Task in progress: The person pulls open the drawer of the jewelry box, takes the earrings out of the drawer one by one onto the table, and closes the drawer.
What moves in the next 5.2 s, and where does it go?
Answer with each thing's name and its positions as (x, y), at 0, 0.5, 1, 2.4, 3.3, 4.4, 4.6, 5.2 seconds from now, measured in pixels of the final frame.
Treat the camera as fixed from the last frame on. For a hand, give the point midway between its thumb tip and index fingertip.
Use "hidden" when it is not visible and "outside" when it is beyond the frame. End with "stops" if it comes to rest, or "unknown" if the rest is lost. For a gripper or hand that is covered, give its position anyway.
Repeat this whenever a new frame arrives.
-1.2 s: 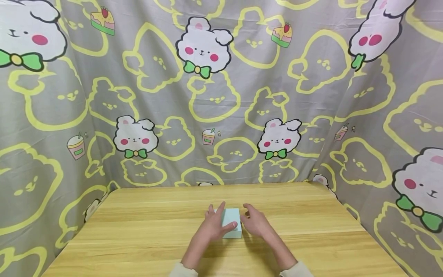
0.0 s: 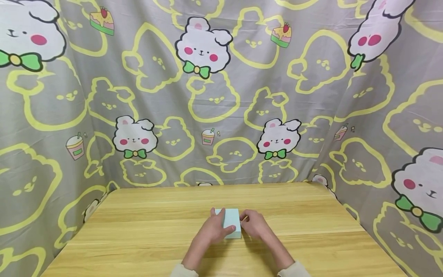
right hand: (240, 224) (241, 225) (241, 225) (245, 225) (255, 225) (258, 221) (256, 216) (245, 224)

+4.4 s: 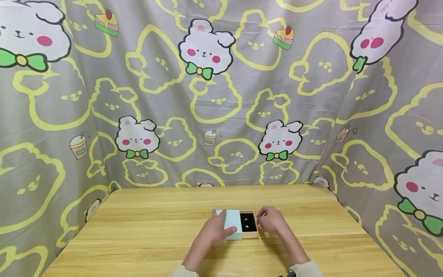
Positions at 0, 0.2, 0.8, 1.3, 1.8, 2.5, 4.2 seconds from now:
right hand: (259, 222) (257, 218) (247, 225) (248, 230) stops

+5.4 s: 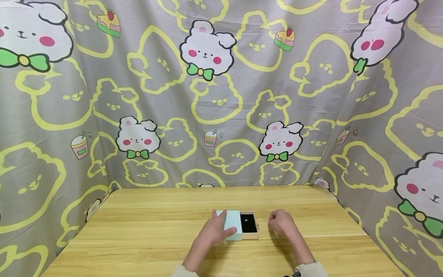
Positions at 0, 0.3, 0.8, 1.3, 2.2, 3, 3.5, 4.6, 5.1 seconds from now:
right hand: (273, 228) (273, 229) (274, 226) (264, 216) unknown

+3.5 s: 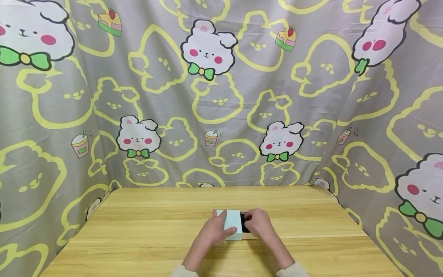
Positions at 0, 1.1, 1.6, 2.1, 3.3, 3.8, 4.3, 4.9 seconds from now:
small stud earring: hidden (246, 221) (246, 222) (246, 222) (256, 215) (260, 216) (265, 218) hidden
right hand: (246, 224) (249, 227) (248, 227) (248, 227) (258, 219) (263, 219) (269, 221) (271, 224)

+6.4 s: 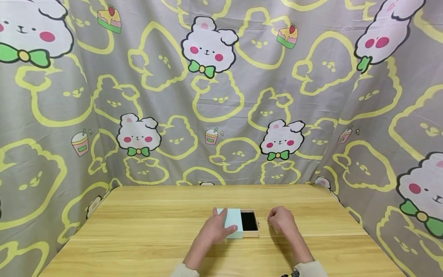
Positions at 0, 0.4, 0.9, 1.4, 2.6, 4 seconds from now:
right hand: (272, 224) (273, 224) (266, 216) (260, 217) (251, 219) unknown

